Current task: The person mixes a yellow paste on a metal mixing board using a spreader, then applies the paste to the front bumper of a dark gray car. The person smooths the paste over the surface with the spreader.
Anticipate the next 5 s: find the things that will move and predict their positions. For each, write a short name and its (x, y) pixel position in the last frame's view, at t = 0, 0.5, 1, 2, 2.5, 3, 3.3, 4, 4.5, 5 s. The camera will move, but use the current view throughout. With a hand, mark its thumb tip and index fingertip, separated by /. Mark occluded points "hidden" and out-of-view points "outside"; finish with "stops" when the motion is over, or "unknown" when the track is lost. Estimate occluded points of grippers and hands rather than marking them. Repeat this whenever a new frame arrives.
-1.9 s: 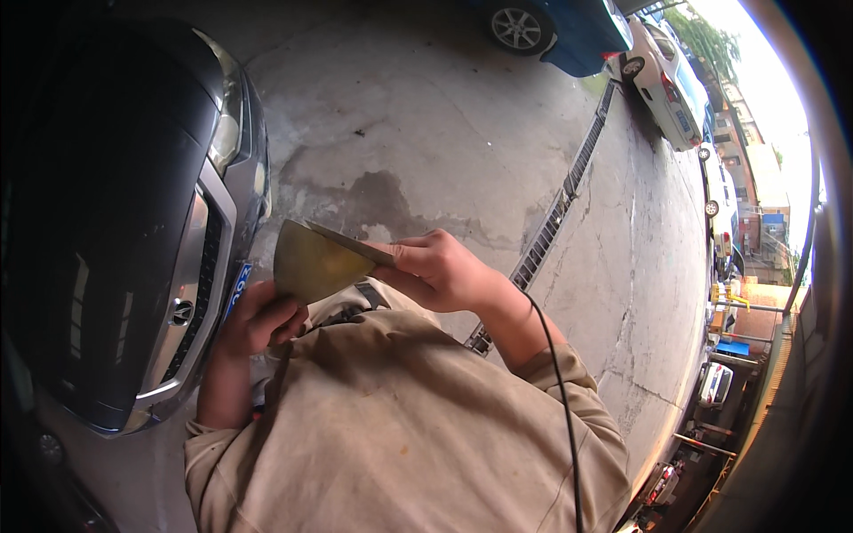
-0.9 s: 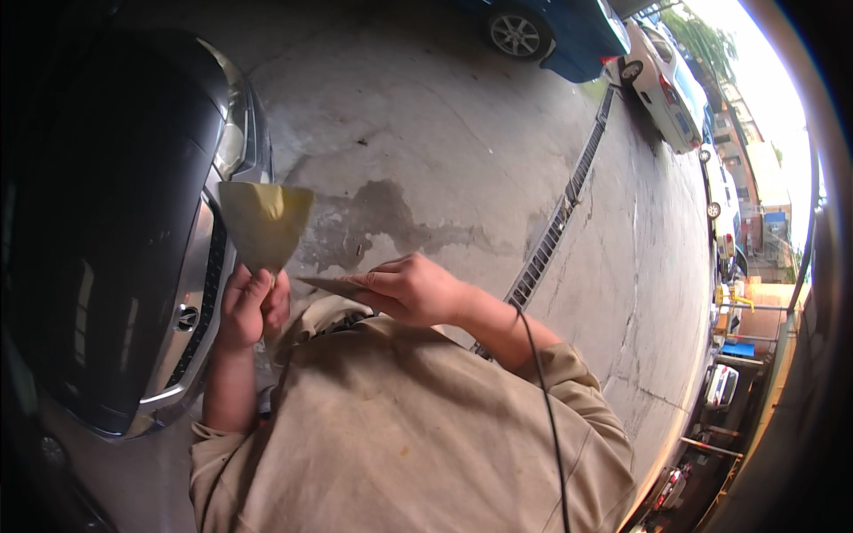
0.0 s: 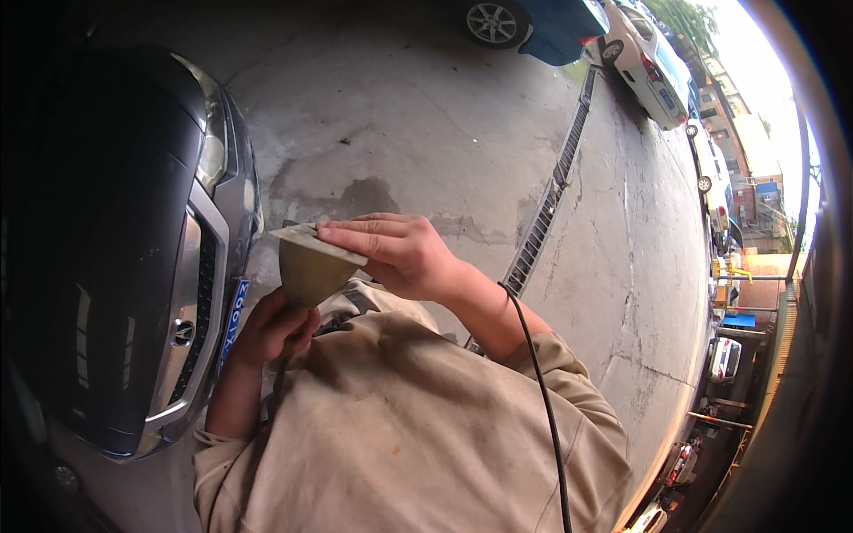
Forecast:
putty knife with wooden handle: (312, 274) (312, 267) (300, 254) (288, 226) (295, 281) (307, 269) (297, 255) (316, 270) (283, 234) (273, 215)
rectangular metal spreader: (317, 243) (353, 196) (368, 199) (310, 251) (307, 246) (342, 272) (372, 222) (356, 203) (338, 215) (318, 225)
left hand: (301, 307)/(309, 305) (299, 304)/(306, 311) (298, 299)/(307, 294) (303, 293)/(306, 300) (295, 320)/(301, 321) (292, 288)/(292, 247) (299, 286)/(299, 283) (304, 307)/(306, 314) (302, 272)/(302, 279) (289, 263)/(289, 270)
right hand: (361, 253)/(329, 226) (367, 232)/(351, 211) (383, 223)/(377, 218) (345, 280)/(308, 247) (366, 262)/(321, 238) (344, 241)/(327, 241) (398, 205)/(382, 196) (376, 238)/(352, 212) (365, 238)/(342, 207) (345, 245)/(319, 217)

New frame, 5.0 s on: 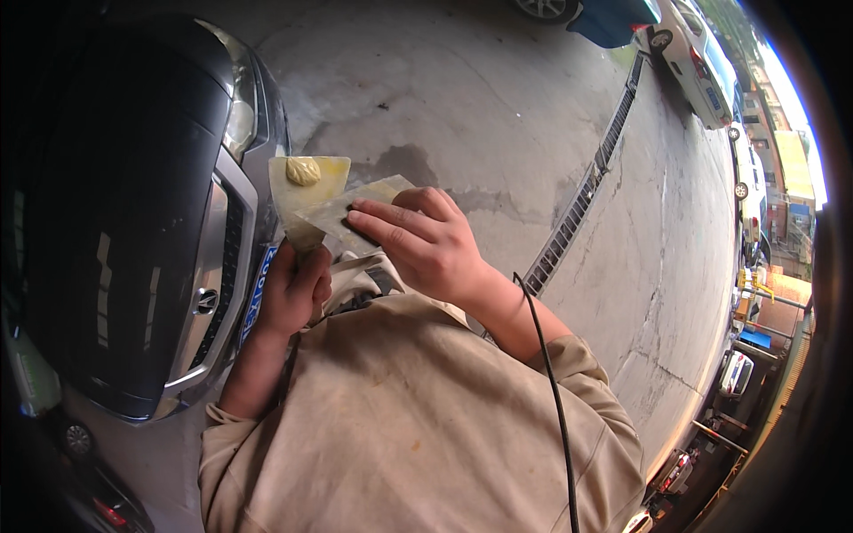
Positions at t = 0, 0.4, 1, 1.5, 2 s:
putty knife with wooden handle: (304, 197) (299, 170) (252, 200) (216, 160) (189, 157)
rectangular metal spreader: (355, 217) (330, 197) (377, 137) (323, 151) (288, 139)
left hand: (320, 250)/(320, 256) (325, 243)/(325, 234) (270, 223)/(277, 215) (226, 173)/(229, 182) (193, 165)/(193, 170)
right hand: (383, 239)/(356, 211) (359, 242)/(319, 210) (393, 131)/(380, 120) (326, 150)/(321, 146) (296, 143)/(289, 136)

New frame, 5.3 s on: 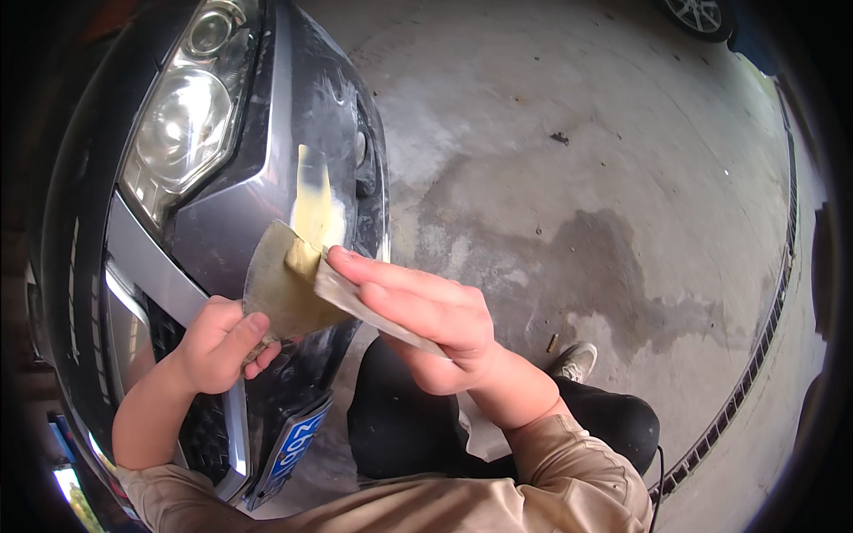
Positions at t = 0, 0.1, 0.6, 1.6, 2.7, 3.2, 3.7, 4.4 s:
putty knife with wooden handle: (285, 290) (271, 287) (244, 246) (100, 190) hidden hidden (160, 269) hidden
rectangular metal spreader: (367, 304) (335, 289) (363, 255) (356, 226) (387, 247) (350, 255) (315, 260) (353, 266)
left hand: (260, 312)/(290, 338) (254, 305)/(285, 331) (255, 307)/(277, 296) (112, 232)/(132, 227) unknown
right hand: (389, 316)/(361, 271) (386, 305)/(333, 273) (374, 287)/(357, 236) (369, 249)/(341, 239) (390, 284)/(374, 287) (359, 288)/(335, 296) (321, 293)/(299, 298) (347, 299)/(330, 301)

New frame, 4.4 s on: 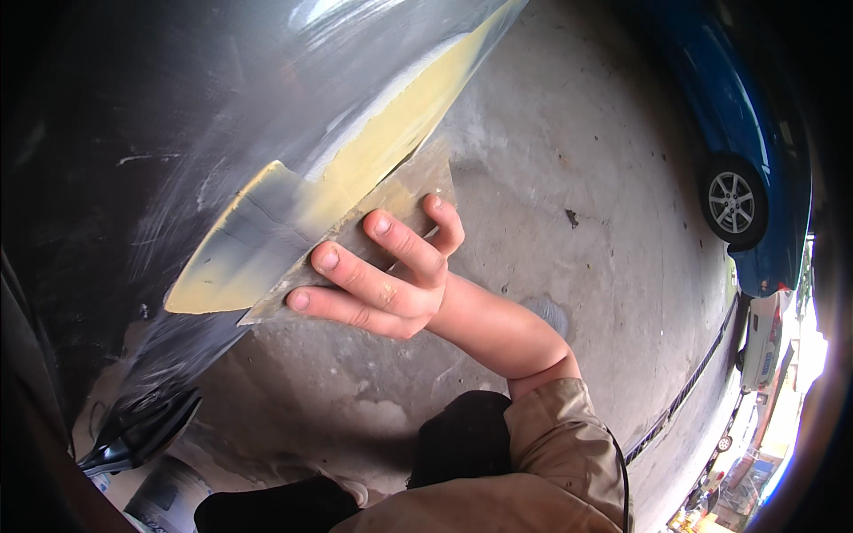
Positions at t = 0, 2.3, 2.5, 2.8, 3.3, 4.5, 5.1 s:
putty knife with wooden handle: hidden hidden hidden (294, 375) (278, 402) (187, 427) (224, 484)
rectangular metal spreader: (357, 240) (400, 201) (470, 223) (605, 252) (439, 455) (444, 369) (436, 73)
right hand: (304, 284)/(286, 287) (384, 246)/(367, 234) (466, 234)/(476, 208) (579, 297)/(606, 231) (466, 422)/(424, 473) (456, 385)/(440, 383) (427, 155)/(393, 107)

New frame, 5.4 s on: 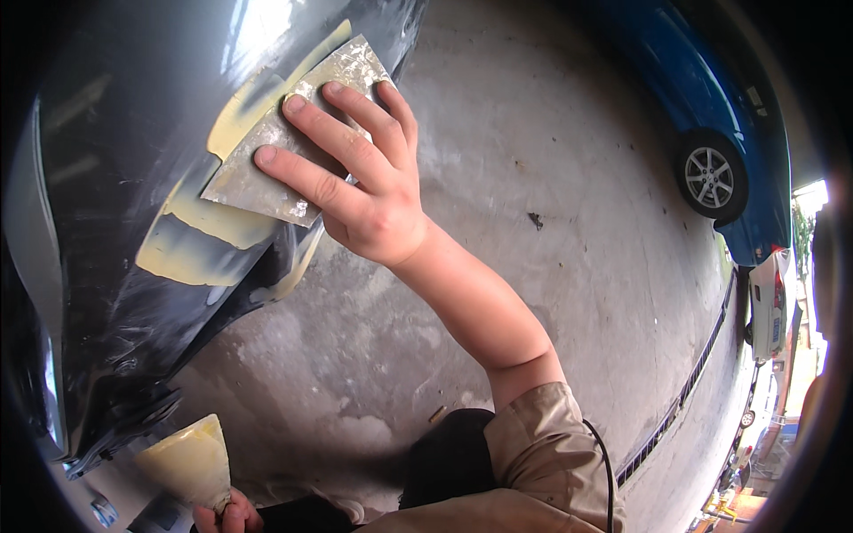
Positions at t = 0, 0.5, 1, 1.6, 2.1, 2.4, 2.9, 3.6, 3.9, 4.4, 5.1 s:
putty knife with wooden handle: (192, 464) (188, 470) (193, 460) (188, 451) (189, 453) (185, 443) (226, 450) (176, 445) (148, 425) (157, 439) (167, 439)
rectangular metal spreader: (296, 133) (318, 179) (362, 153) (328, 98) (336, 158) (359, 198) (298, 454) (226, 447) (264, 419) (344, 211) (314, 188)
left hand: (237, 501)/(235, 514) (236, 506)/(234, 522) (239, 494)/(244, 513) (233, 490)/(236, 506) (234, 489)/(241, 511) (234, 485)/(239, 483) (254, 481)/(268, 476) (253, 481)/(241, 451) (207, 470)/(206, 460) (206, 482)/(204, 473) (213, 483)/(211, 475)
right hand: (302, 173)/(264, 158) (313, 213)/(289, 197) (352, 192)/(330, 173) (342, 129)/(304, 106) (331, 188)/(312, 169) (358, 225)/(340, 202) (330, 438)/(266, 456) (282, 460)/(216, 441) (305, 446)/(246, 434) (337, 247)/(317, 237) (315, 218)/(289, 215)

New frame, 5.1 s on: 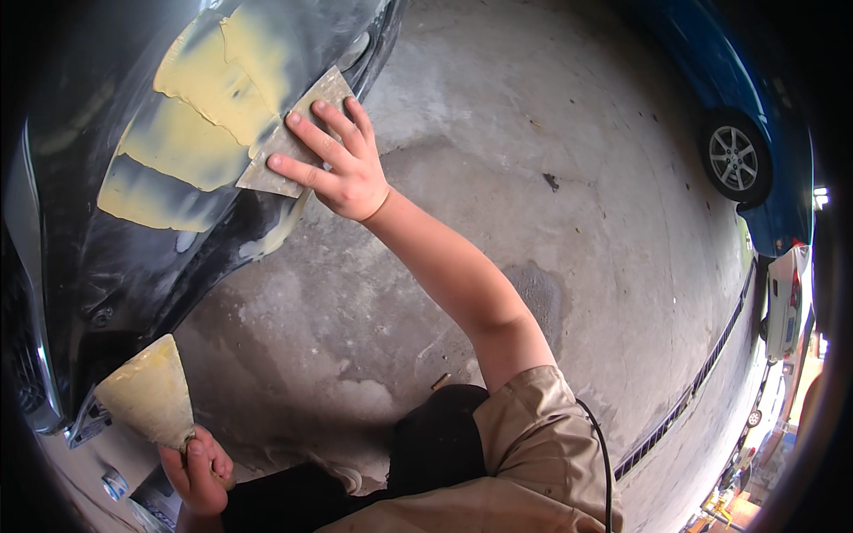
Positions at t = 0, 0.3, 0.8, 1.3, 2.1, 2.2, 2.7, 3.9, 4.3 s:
putty knife with wooden handle: (152, 396) (151, 391) (152, 390) (150, 388) (196, 401) (192, 393) (158, 373) (141, 392) (141, 389)
rectangular metal spreader: (299, 136) (321, 136) (311, 120) (320, 98) (289, 201) (247, 401) (217, 296) outside (334, 12)
left hand: (194, 442)/(192, 433) (193, 436)/(193, 429) (192, 436)/(193, 430) (192, 434)/(191, 426) (227, 445)/(228, 445) (228, 435)/(236, 430) (201, 424)/(206, 413) (176, 427)/(192, 443) (173, 421)/(184, 441)
right hand: (302, 167)/(270, 163) (324, 167)/(297, 157) (317, 146)/(289, 137) (326, 124)/(296, 115) (301, 246)/(264, 186) (272, 375)/(205, 373) (274, 324)/(198, 286) outside (362, 39)/(316, 13)

